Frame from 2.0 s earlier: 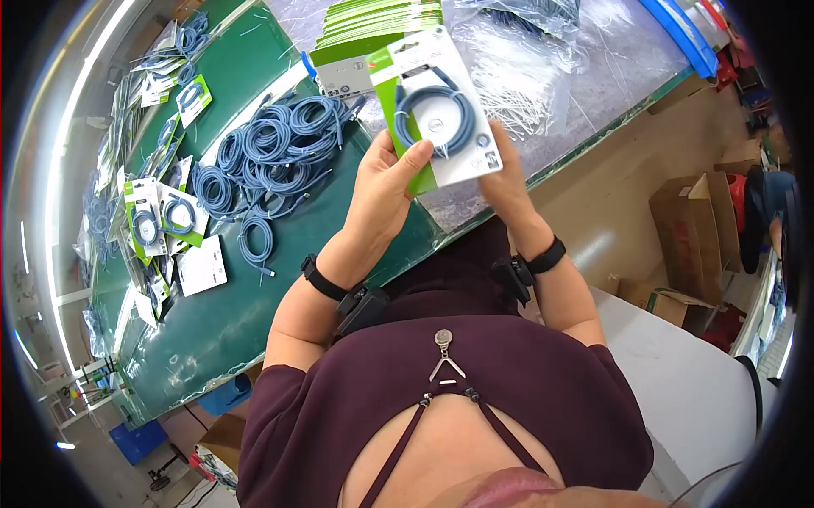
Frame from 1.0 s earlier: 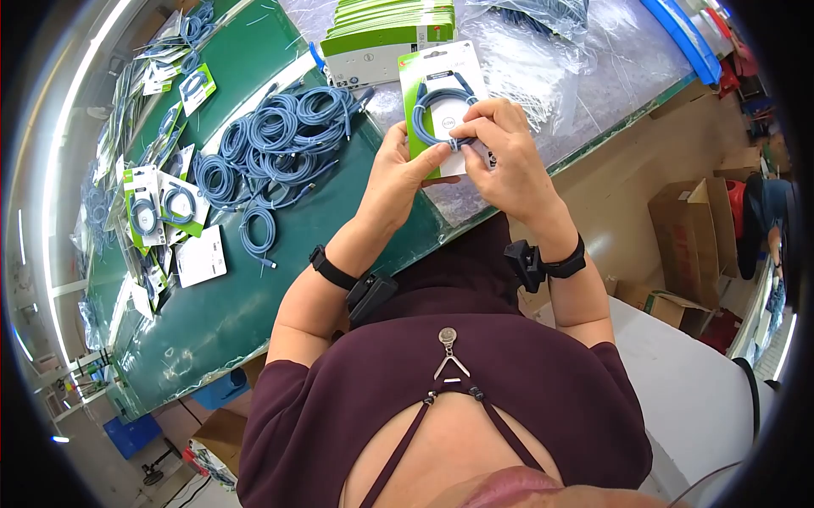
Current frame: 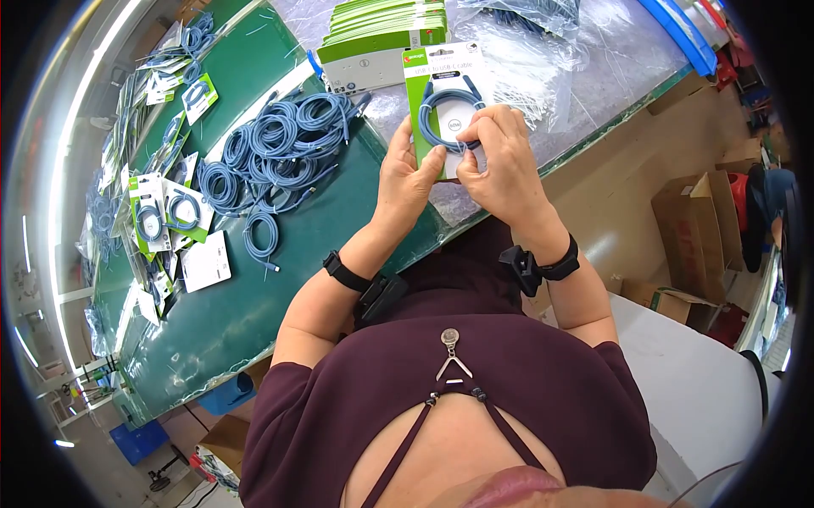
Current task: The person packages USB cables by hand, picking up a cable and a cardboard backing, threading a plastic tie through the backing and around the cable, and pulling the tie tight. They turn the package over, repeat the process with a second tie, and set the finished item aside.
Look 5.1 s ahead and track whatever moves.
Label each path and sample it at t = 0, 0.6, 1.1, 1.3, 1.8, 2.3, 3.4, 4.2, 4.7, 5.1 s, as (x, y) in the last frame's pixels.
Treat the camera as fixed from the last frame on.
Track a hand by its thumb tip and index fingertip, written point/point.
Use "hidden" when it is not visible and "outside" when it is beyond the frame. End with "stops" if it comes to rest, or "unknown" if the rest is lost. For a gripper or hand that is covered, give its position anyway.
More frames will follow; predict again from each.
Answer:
green and white card with tied blue cable: (446, 112) (449, 104) (452, 107) (446, 108) (436, 120) (304, 109) (319, 161) (200, 159) hidden hidden
left hand: (450, 149)/(428, 111) (450, 160)/(411, 105) (447, 165)/(406, 108) (442, 166)/(407, 110) (433, 173)/(400, 125) (322, 158)/(287, 135) (315, 198)/(295, 170) (216, 200)/(198, 191) (132, 237)/(129, 222) (150, 206)/(145, 198)
right hand: (474, 154)/(469, 136) (465, 163)/(463, 139) (468, 164)/(470, 146) (504, 150)/(517, 127) (434, 175)/(436, 153) (412, 143)/(404, 136) (321, 130)/(308, 130) (403, 128)/(395, 123) (415, 142)/(405, 142) (430, 112)/(417, 106)

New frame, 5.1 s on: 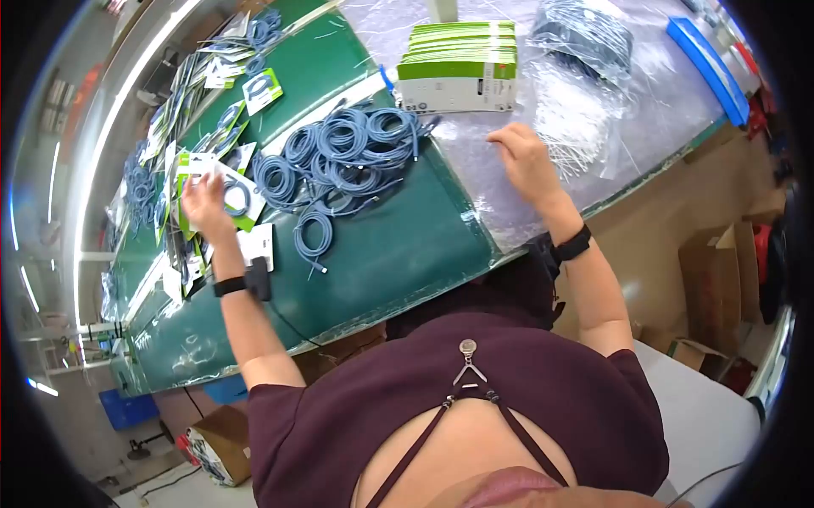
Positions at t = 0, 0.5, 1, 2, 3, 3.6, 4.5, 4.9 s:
coiled blue USB cable: (390, 127) (383, 117) (421, 110) (435, 145) (417, 101) (466, 97) (460, 156) (460, 152)
green and white backing card: (455, 89) (455, 89) (455, 89) (451, 85) (459, 99) (467, 125) (437, 162) (437, 157)
left hand: (202, 184)/(198, 175) (406, 189)/(416, 178) (435, 149)/(442, 122) (442, 143)/(447, 128) (417, 117)/(414, 110) (437, 163)/(432, 154) (443, 159)/(430, 136) (414, 153)/(428, 136)
right hand: (499, 143)/(488, 135) (401, 115)/(395, 115) (456, 117)/(445, 119) (475, 67)/(478, 51) (490, 73)/(485, 65) (492, 96)/(493, 93) (470, 190)/(436, 132) (464, 174)/(447, 130)

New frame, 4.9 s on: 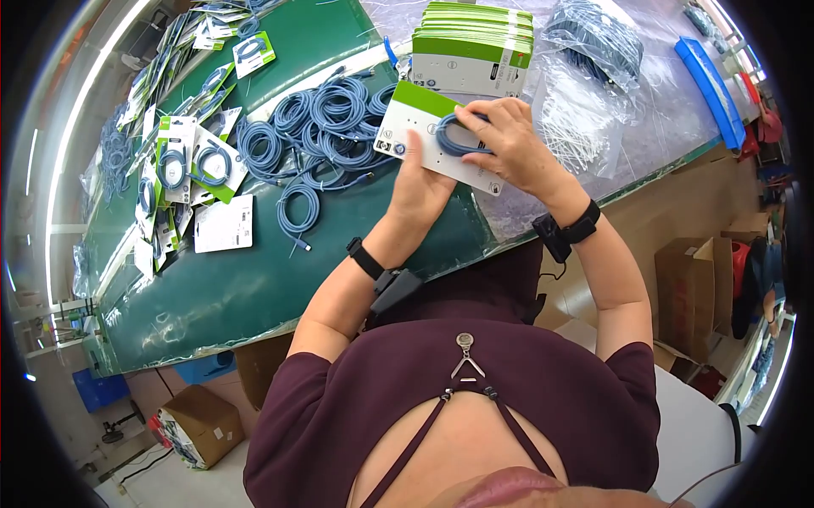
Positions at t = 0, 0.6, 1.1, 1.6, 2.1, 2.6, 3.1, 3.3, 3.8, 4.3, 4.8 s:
coiled blue USB cable: (466, 135) (464, 144) (453, 143) (442, 144) (443, 147) (453, 86) (462, 88) (457, 90) (433, 71) (413, 55) (414, 54)
green and white backing card: (443, 137) (464, 149) (453, 152) (451, 155) (458, 159) (478, 92) (485, 94) (480, 94) (447, 74) (430, 56) (432, 55)
white plastic tie: hidden hidden hidden hidden (550, 152) (518, 166) (499, 149) (496, 146) (476, 133) (465, 125) (463, 126)
left hand: (422, 131)/(435, 114) (454, 151)/(460, 137) (441, 152)/(453, 141) (434, 152)/(436, 141) (432, 153)/(436, 143) (439, 97)/(455, 90) (444, 97)/(454, 103) (443, 97)/(451, 106) (432, 87)/(443, 94) (420, 83)/(430, 86) (418, 83)/(428, 86)
right hand: (471, 158)/(461, 111) (471, 173)/(472, 146) (478, 174)/(474, 160) (526, 159)/(530, 150) (569, 148)/(571, 149) (536, 168)/(537, 165) (519, 152)/(520, 149) (513, 149)/(515, 145) (514, 152)/(514, 145) (514, 149)/(510, 139) (510, 148)/(509, 140)

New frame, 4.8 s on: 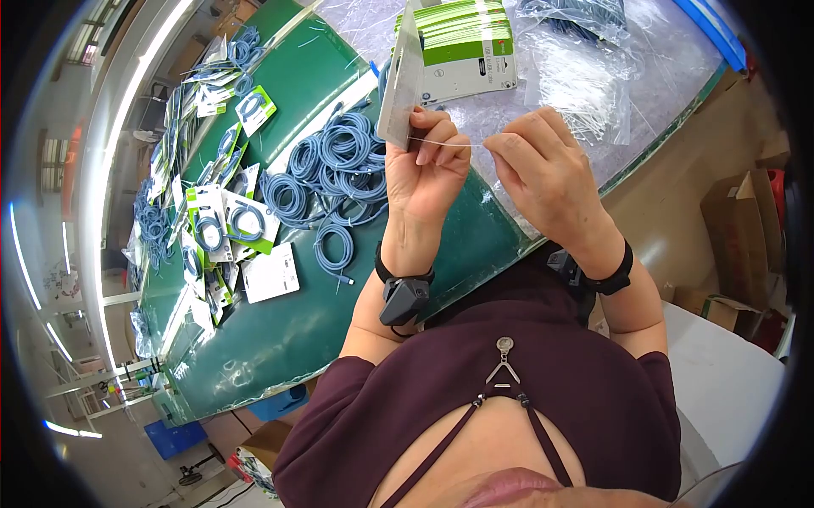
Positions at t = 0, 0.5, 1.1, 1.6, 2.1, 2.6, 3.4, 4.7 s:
coiled blue USB cable: (384, 84) (395, 88) (476, 85) (528, 96) (661, 170) (694, 210) (706, 249) (558, 79)
green and white backing card: (402, 79) (411, 83) (489, 92) (528, 99) (587, 183) (615, 206) (637, 219) (556, 74)
white plastic tie: (449, 144) (445, 145) (481, 143) (519, 142) hidden hidden hidden (603, 104)
left hand: (399, 110)/(407, 112) (402, 112)/(414, 114) (462, 109)/(454, 88) (510, 118)/(492, 90) (570, 192)/(578, 160) (587, 216)/(621, 196) (601, 216)/(631, 215) (543, 96)/(511, 59)
right hand: (503, 151)/(496, 145) (495, 153)/(489, 148) (526, 154)/(523, 137) (545, 155)/(538, 147) (549, 177)/(548, 158) (575, 196)/(587, 154) (619, 218)/(587, 168) (603, 131)/(608, 122)

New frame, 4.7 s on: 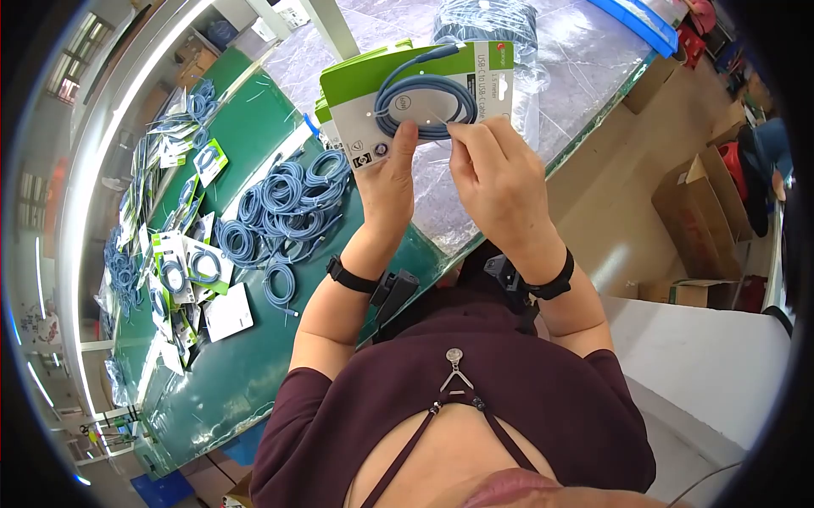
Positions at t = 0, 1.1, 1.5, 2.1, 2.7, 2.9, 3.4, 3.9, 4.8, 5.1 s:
coiled blue USB cable: (425, 107) (420, 105) (422, 108) (421, 107) (414, 104) (420, 107) (409, 105) (420, 114) (417, 116) (429, 129)
green and white backing card: (422, 103) (415, 105) (410, 111) (408, 110) (404, 105) (406, 110) (399, 103) (403, 113) (427, 116) (443, 130)
white plastic tie: (453, 117) (445, 117) (442, 117) (440, 116) (428, 121) (427, 121) (416, 124) (420, 127) (429, 159) (433, 171)
left hand: (410, 124)/(385, 99) (404, 126)/(384, 103) (410, 132)/(387, 108) (407, 129)/(386, 110) (404, 125)/(381, 107) (407, 128)/(382, 108) (396, 127)/(369, 106) (407, 137)/(379, 114) (399, 140)/(395, 118) (406, 147)/(410, 130)

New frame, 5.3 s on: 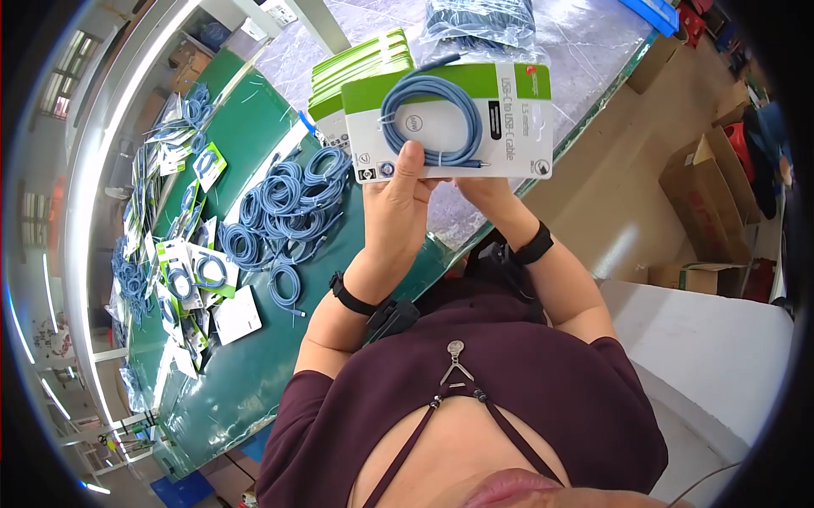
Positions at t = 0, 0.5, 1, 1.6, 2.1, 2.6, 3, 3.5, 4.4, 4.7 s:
coiled blue USB cable: (431, 119) (417, 112) (412, 107) (456, 172) (458, 143) (458, 148) (456, 152) (441, 185) stops
green and white backing card: (446, 122) (434, 115) (422, 112) (450, 159) (440, 130) (444, 146) (446, 152) (438, 182) stops
white plastic tie: (440, 159) (425, 139) (423, 131) (481, 165) hidden hidden hidden (441, 167) stops
left hand: (408, 143)/(411, 125) (402, 132)/(413, 122) (401, 130)/(401, 117) (404, 151)/(428, 148) (428, 152)/(440, 140) (435, 166)/(443, 154) (419, 166)/(437, 162) (427, 213)/(416, 199) (419, 218)/(414, 211) (417, 206)/(417, 193)
right hand: (442, 144)/(449, 117) (442, 152)/(436, 131) (445, 142)/(441, 122) (483, 111)/(472, 123) (466, 162)/(464, 134) (465, 176)/(454, 161) (461, 180)/(457, 166) (447, 206)/(441, 196) stops

